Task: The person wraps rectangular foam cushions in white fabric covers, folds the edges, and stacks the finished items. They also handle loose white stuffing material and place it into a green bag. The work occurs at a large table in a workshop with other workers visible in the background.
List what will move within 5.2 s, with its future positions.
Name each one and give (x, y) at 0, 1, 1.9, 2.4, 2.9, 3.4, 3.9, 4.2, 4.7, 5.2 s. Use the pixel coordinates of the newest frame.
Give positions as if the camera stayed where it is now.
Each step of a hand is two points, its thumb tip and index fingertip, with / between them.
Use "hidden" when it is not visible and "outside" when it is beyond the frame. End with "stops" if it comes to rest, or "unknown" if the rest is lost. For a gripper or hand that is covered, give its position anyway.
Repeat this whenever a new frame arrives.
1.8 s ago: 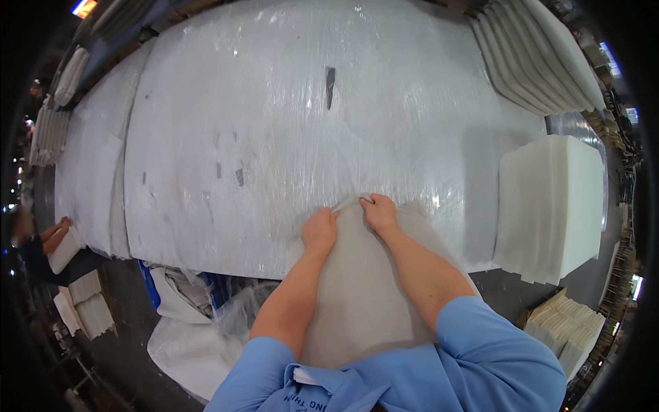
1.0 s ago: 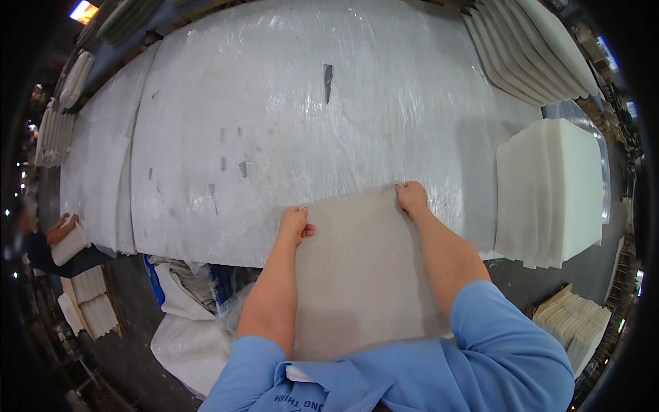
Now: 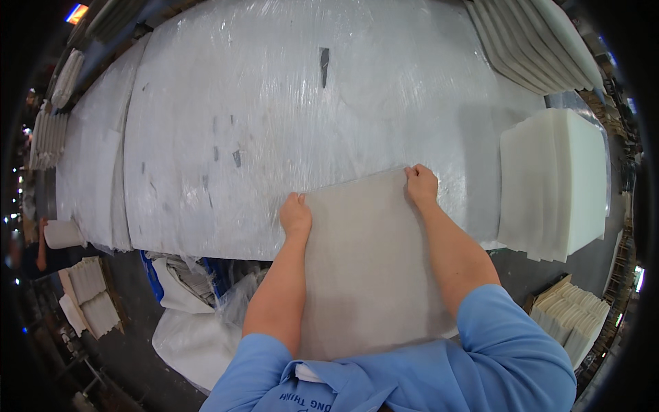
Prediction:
foam cushion in light beige fabric cover: (369, 268) (375, 273) (374, 271) (374, 267) (372, 267) (368, 263) (360, 268) (368, 236) (368, 224) (370, 253)
left hand: (301, 196)/(298, 203) (347, 278)/(341, 252) (296, 242)/(285, 226) (321, 269)/(281, 251) (311, 227)/(273, 221) (285, 232)/(271, 227) (240, 300)/(271, 279) (216, 256)/(259, 239) (206, 251)/(246, 237) (273, 258)/(279, 240)
right hand: (407, 170)/(410, 177) (382, 286)/(383, 253) (415, 204)/(418, 187) (421, 248)/(450, 217) (404, 201)/(434, 199) (416, 190)/(423, 198) (518, 214)/(486, 204) (518, 186)/(479, 183) (487, 169)/(461, 182) (450, 205)/(433, 203)

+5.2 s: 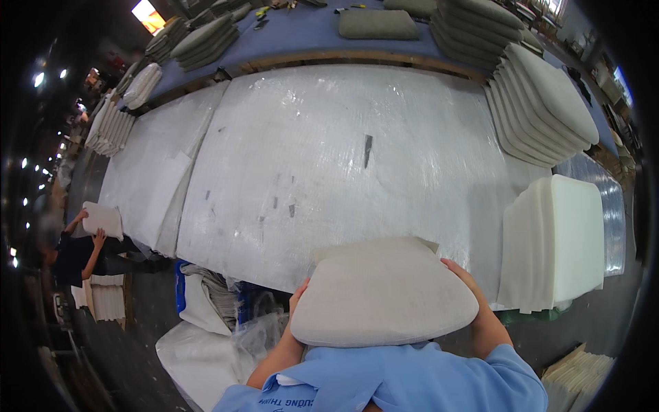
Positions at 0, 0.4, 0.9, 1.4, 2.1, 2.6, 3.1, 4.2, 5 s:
foam cushion in light beige fabric cover: (383, 293) (362, 266) (375, 266) (410, 255) (414, 257) (418, 255) (414, 253) (421, 245) (420, 247)
left hand: (309, 283)/(316, 273) (316, 248)/(310, 213) (371, 254)/(360, 210) (430, 218)/(397, 179) (430, 225)/(399, 186) (417, 209)/(395, 179) (406, 165)/(407, 153) (407, 140)/(402, 150) (410, 150)/(412, 156)
right hand: (449, 261)/(438, 262) (409, 266)/(415, 257) (389, 264)/(390, 244) (431, 177)/(424, 166) (432, 169)/(420, 159) (436, 175)/(427, 154) (438, 174)/(419, 166) (429, 156)/(421, 170) (435, 158)/(425, 158)

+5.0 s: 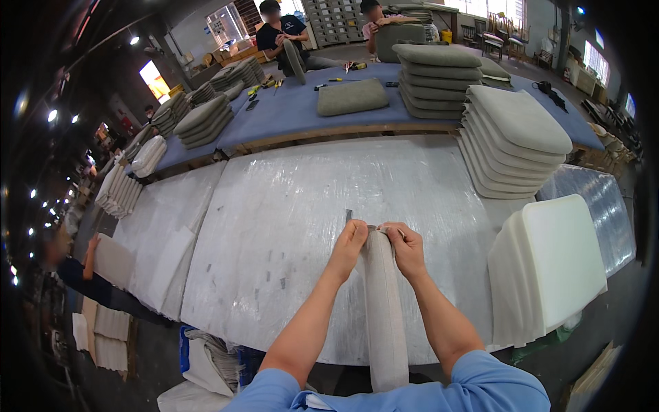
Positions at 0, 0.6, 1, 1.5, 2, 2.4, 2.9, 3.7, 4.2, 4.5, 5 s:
left hand: (364, 224)/(371, 228) (381, 230)/(386, 239) (365, 227)/(378, 235) (371, 223)/(383, 231) (368, 227)/(368, 216) (362, 209)/(363, 218) (369, 212)/(370, 221) (371, 216)/(378, 228) (360, 218)/(372, 225) (357, 221)/(359, 216) (356, 216)/(358, 223)
right hand: (389, 227)/(381, 229) (372, 213)/(374, 220) (376, 207)/(382, 225) (372, 208)/(387, 219) (386, 220)/(376, 223) (385, 220)/(378, 235) (389, 224)/(383, 238) (378, 212)/(380, 230) (371, 210)/(368, 226) (375, 216)/(369, 227) (369, 212)/(367, 225)

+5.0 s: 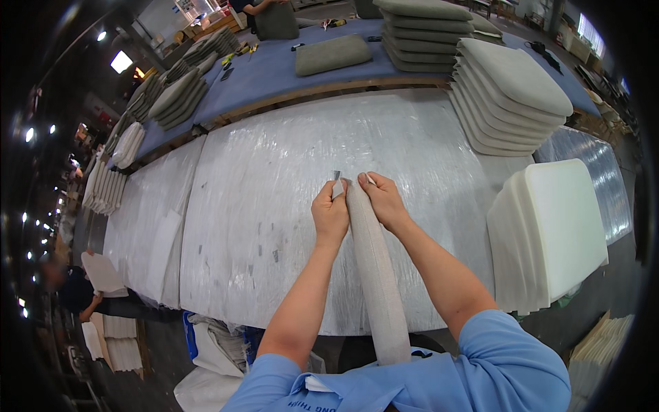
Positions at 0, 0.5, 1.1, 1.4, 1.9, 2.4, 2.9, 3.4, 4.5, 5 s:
foam cushion in light beige fabric cover: (377, 273) (378, 274) (366, 280) (349, 281) (346, 297) (345, 271) (346, 251) (352, 262) (355, 251) (352, 252)
left hand: (344, 182)/(347, 189) (340, 173)/(342, 193) (353, 187)/(348, 188) (297, 192)/(303, 197) (271, 298)/(286, 298) (322, 300)/(336, 298) (334, 278)/(331, 252) (350, 239)/(333, 211) (336, 172)/(340, 164) (328, 158)/(334, 167)
right hand: (359, 175)/(357, 190) (354, 170)/(353, 185) (352, 173)/(354, 184) (412, 241)/(414, 248) (433, 234)/(410, 241) (380, 205)/(357, 231) (346, 329)/(347, 324) (361, 244)/(356, 216) (357, 161)/(352, 158) (350, 163)/(342, 173)

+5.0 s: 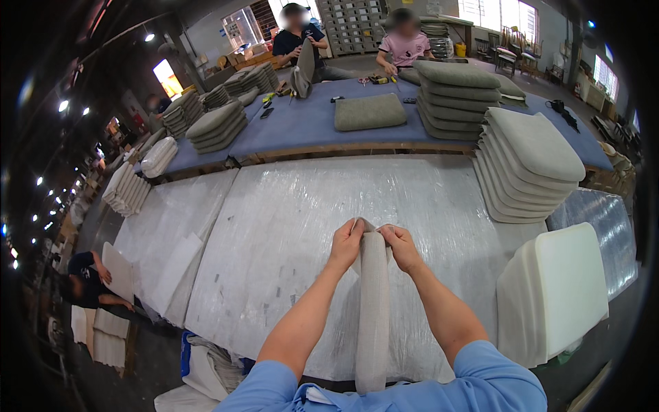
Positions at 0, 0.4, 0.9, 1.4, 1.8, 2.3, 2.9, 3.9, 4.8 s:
foam cushion in light beige fabric cover: (373, 307) (376, 302) (372, 299) (373, 299) (375, 303) (374, 304) (377, 295) (354, 309) (356, 366)
left hand: (363, 220)/(367, 229) (371, 210)/(367, 220) (358, 209)/(375, 214) (371, 218)/(376, 231) (371, 225)/(373, 238) (357, 227)/(362, 221) (368, 204)/(366, 213) (315, 240)/(307, 232) (275, 370)/(291, 366)
right hand: (382, 227)/(374, 235) (384, 229)/(376, 240) (386, 214)/(382, 217) (373, 202)/(382, 224) (368, 204)/(377, 220) (382, 222)/(381, 225) (380, 220)/(374, 233) (399, 260)/(398, 263) (433, 335)/(429, 339)

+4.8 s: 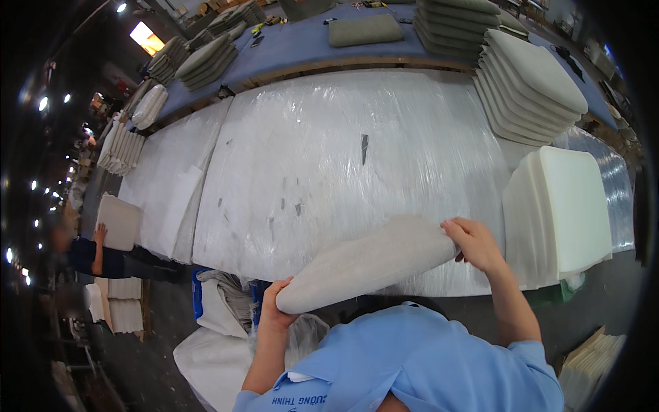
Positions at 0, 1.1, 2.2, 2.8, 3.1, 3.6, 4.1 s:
foam cushion in light beige fabric cover: (369, 265) (376, 298) (381, 302) (380, 297) (383, 295) (373, 299) (376, 297)
left hand: (285, 279)/(301, 275) (341, 264)/(329, 250) (376, 246)/(372, 249) (376, 239)/(373, 243) (376, 236)/(372, 240) (358, 246)/(352, 250) (359, 241)/(355, 246)
right hand: (448, 224)/(443, 233) (406, 244)/(408, 232) (386, 242)/(393, 249) (389, 230)/(395, 239) (387, 232)/(394, 240) (374, 240)/(378, 244) (375, 235)/(379, 239)

